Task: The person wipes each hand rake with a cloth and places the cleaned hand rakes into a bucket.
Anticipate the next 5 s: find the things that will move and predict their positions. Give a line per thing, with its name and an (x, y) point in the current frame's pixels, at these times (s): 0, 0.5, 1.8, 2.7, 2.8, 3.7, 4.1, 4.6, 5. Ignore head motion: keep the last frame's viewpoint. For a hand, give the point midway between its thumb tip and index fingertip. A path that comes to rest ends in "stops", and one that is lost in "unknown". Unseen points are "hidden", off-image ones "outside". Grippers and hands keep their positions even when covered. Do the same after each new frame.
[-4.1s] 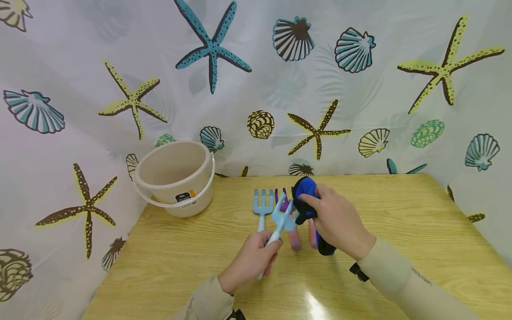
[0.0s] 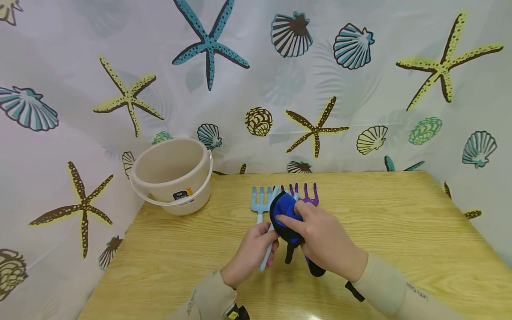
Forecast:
light blue hand rake: (271, 228) (276, 230) (286, 239) (278, 231) (278, 231) (273, 230) (278, 228) stops
blue and black cloth: (288, 219) (303, 201) (307, 198) (294, 207) (297, 204) (290, 219) (298, 199) (303, 196) (303, 202)
left hand: (280, 233) (283, 239) (291, 245) (284, 238) stops
right hand: (291, 222) (303, 201) (305, 197) (298, 209) (300, 205) (293, 221) (298, 201) (303, 198) (302, 206)

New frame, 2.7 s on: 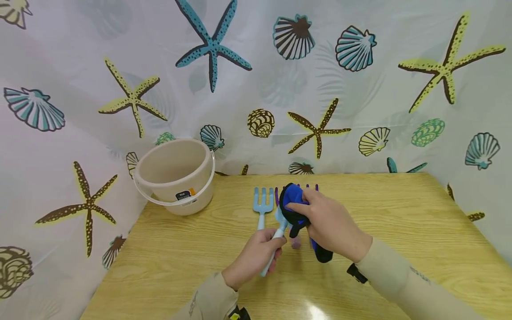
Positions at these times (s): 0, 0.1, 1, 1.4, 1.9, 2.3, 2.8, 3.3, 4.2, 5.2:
light blue hand rake: (279, 231) (280, 232) (275, 230) (280, 228) (280, 228) (279, 228) (277, 228) (280, 229) (271, 223) (283, 235)
blue and black cloth: (296, 208) (299, 205) (291, 219) (299, 200) (305, 197) (305, 203) (300, 213) (304, 213) (291, 218) (296, 214)
left hand: (286, 238) (286, 240) (285, 234) (287, 238) (287, 238) (286, 236) (285, 235) (287, 237) (279, 230) (292, 240)
right hand: (299, 210) (301, 206) (295, 221) (300, 202) (304, 199) (303, 207) (302, 217) (304, 219) (292, 222) (297, 217)

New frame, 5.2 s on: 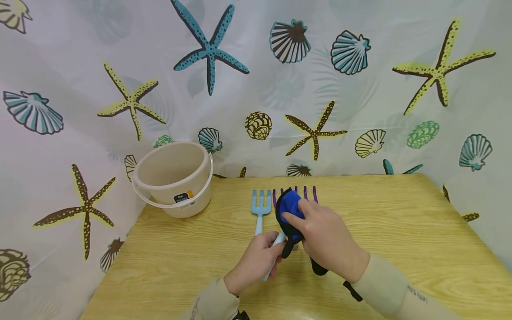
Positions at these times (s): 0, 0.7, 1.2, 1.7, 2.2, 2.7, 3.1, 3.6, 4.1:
light blue hand rake: (280, 236) (284, 237) (285, 238) (283, 234) (284, 235) (283, 235) (281, 234) (288, 245) (280, 234)
blue and black cloth: (293, 215) (309, 204) (317, 207) (311, 195) (308, 194) (312, 201) (316, 206) (311, 204) (315, 205)
right hand: (294, 218) (306, 202) (306, 199) (305, 188) (305, 187) (310, 197) (309, 202) (305, 200) (310, 202)

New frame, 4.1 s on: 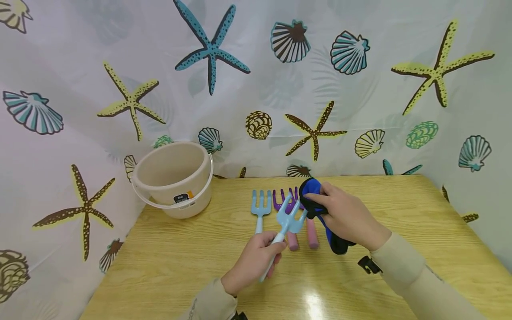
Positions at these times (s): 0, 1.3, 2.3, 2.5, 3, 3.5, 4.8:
light blue hand rake: (282, 234) (279, 229) (274, 229) (276, 229) (277, 234) (232, 208) (174, 161)
blue and black cloth: (316, 204) (310, 204) (294, 223) (298, 214) (312, 207) (318, 212) (320, 216)
left hand: (287, 243) (285, 237) (282, 234) (284, 236) (283, 241) (237, 210) (172, 165)
right hand: (311, 201) (309, 203) (298, 224) (300, 216) (312, 205) (313, 207) (315, 212)

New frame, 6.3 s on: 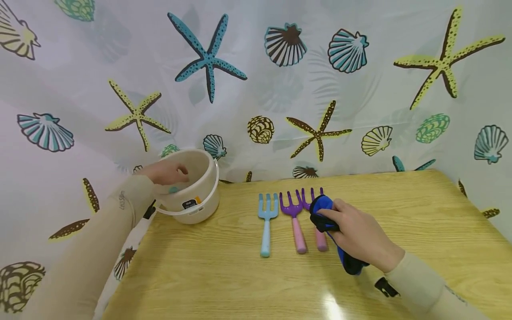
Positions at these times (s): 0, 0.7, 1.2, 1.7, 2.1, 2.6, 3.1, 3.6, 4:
light blue hand rake: (266, 224) (266, 224) (266, 224) (267, 222) (264, 220) (267, 221) (272, 228) (280, 234) (285, 238)
blue and black cloth: (326, 222) (326, 221) (326, 225) (328, 226) (325, 227) (326, 227) (313, 223) (304, 225) (302, 227)
left hand: (196, 175) (244, 206) (268, 232) (272, 236) (267, 233) (268, 224) (273, 238) (282, 247) (286, 251)
right hand: (321, 219) (321, 218) (321, 222) (323, 222) (320, 224) (321, 223) (308, 223) (300, 224) (300, 227)

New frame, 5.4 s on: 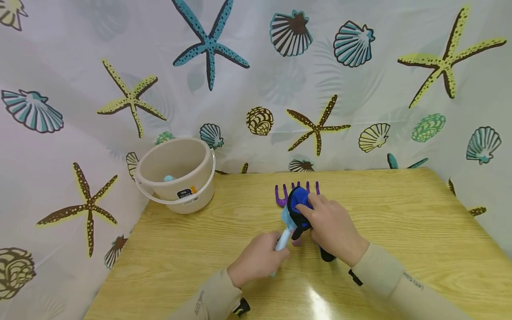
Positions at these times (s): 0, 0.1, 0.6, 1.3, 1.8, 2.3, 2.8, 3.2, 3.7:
blue and black cloth: (300, 212) (301, 211) (298, 219) (304, 208) (303, 209) (299, 203) (308, 211) (305, 218) (297, 224)
right hand: (304, 214) (304, 213) (298, 223) (306, 214) (304, 213) (302, 207) (307, 215) (304, 224) (300, 223)

